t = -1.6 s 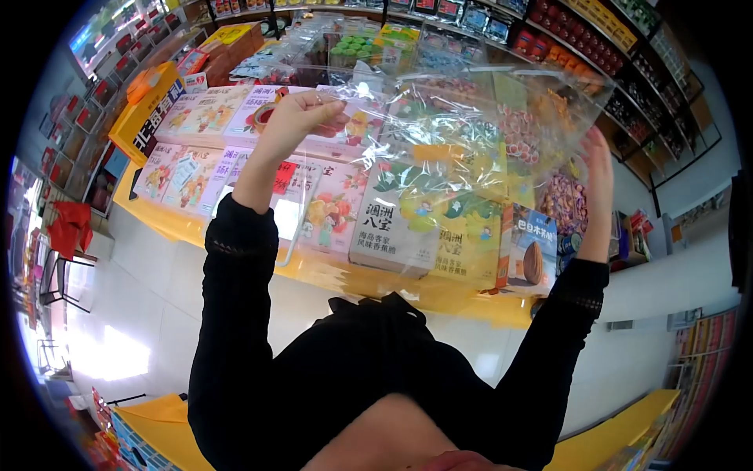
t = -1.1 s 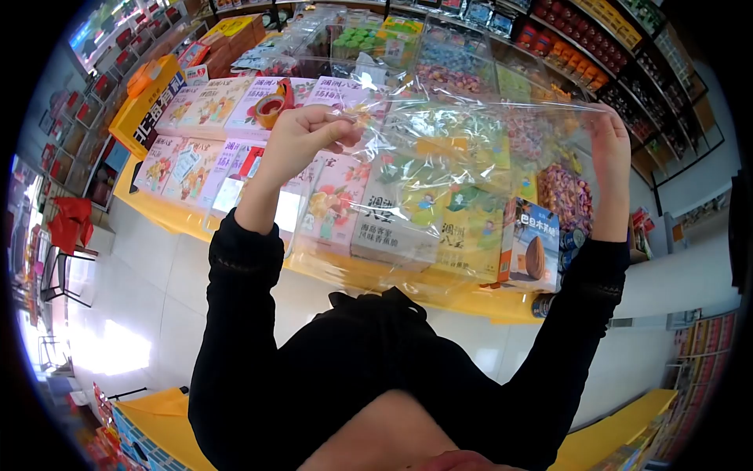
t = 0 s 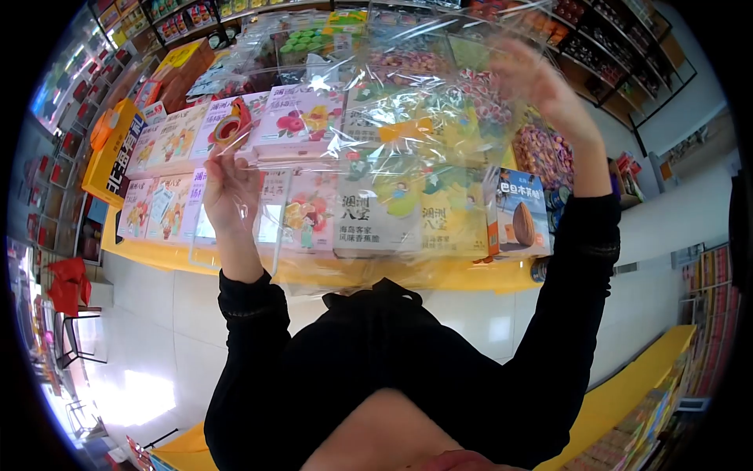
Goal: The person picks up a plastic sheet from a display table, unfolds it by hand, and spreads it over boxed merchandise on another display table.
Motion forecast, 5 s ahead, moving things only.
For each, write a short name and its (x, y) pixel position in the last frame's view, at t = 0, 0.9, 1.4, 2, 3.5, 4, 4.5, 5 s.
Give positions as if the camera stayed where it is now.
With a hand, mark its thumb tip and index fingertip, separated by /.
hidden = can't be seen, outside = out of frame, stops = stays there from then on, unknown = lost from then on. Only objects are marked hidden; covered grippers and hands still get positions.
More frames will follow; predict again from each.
clear plastic sheet: (376, 147) (352, 152) (370, 154) (403, 158) (410, 125) (412, 203) (431, 215) (435, 204)
left hand: (203, 165)/(214, 150) (173, 181)/(180, 166) (208, 138)/(218, 138) (274, 175)/(276, 162) (184, 359)/(183, 344) (229, 353)/(237, 340) (355, 311)/(343, 294) (390, 313)/(389, 297)
right hand: (539, 108)/(508, 50) (485, 156)/(483, 149) (529, 143)/(527, 141) (535, 172)/(531, 167) (317, 60)/(334, 38) (300, 304)/(294, 292) (472, 339)/(480, 335) (563, 279)/(574, 281)

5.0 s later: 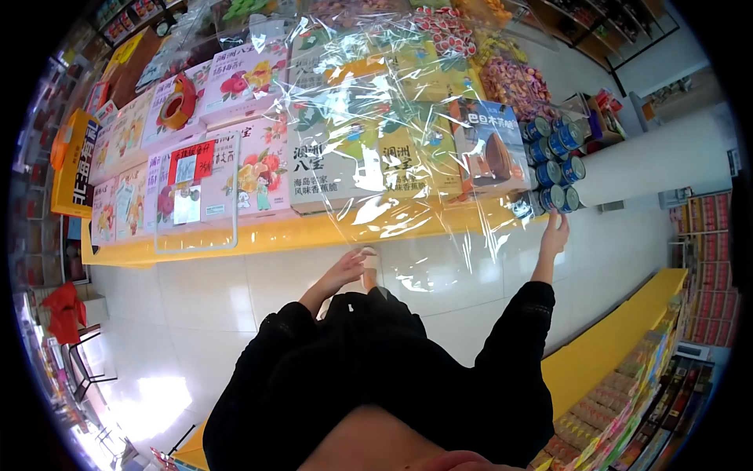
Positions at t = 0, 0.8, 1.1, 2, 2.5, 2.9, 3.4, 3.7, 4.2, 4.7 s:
clear plastic sheet: (394, 141) (334, 172) (333, 162) (334, 117) (330, 112) (326, 110) (315, 108) (324, 107) stops
left hand: (360, 267)/(359, 249) (269, 287)/(264, 278) (272, 293)/(263, 285) (233, 152)/(235, 155) (235, 144)/(242, 146) (227, 128)/(233, 128) (272, 161)/(282, 164) (309, 163)/(320, 172) (319, 166)/(323, 168) (319, 181)/(323, 185)
right hand: (548, 214)/(561, 216) (413, 287)/(420, 282) (429, 278)/(439, 272) (428, 129)/(426, 124) (437, 138)/(434, 141) (434, 121)/(431, 122) (377, 160)/(369, 161) (339, 165)/(336, 169) (330, 175)/(343, 169) (346, 184)/(340, 186)

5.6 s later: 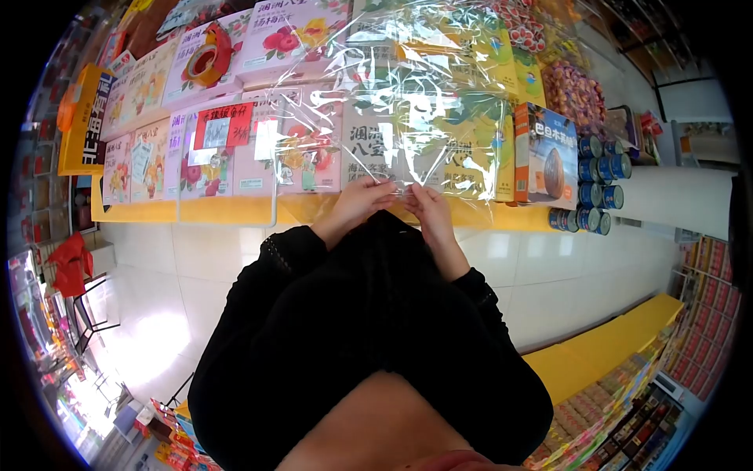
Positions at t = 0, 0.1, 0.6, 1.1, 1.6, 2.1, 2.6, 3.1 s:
clear plastic sheet: (402, 100) (402, 100) (401, 102) (400, 101) (400, 57) (388, 75) (402, 71) (394, 74)
left hand: (391, 183)/(393, 185) (390, 183)/(392, 186) (395, 187)/(396, 188) (378, 178)/(381, 176) (280, 99)/(280, 96) (288, 100)/(284, 91) (322, 132)/(323, 126) (374, 170)/(370, 163)
right hand: (417, 186)/(411, 190) (419, 185)/(413, 188) (403, 197)/(394, 199) (400, 202)/(396, 204) (394, 208)/(395, 203) (487, 123)/(473, 120) (500, 95)/(493, 90) (505, 122)/(497, 118)

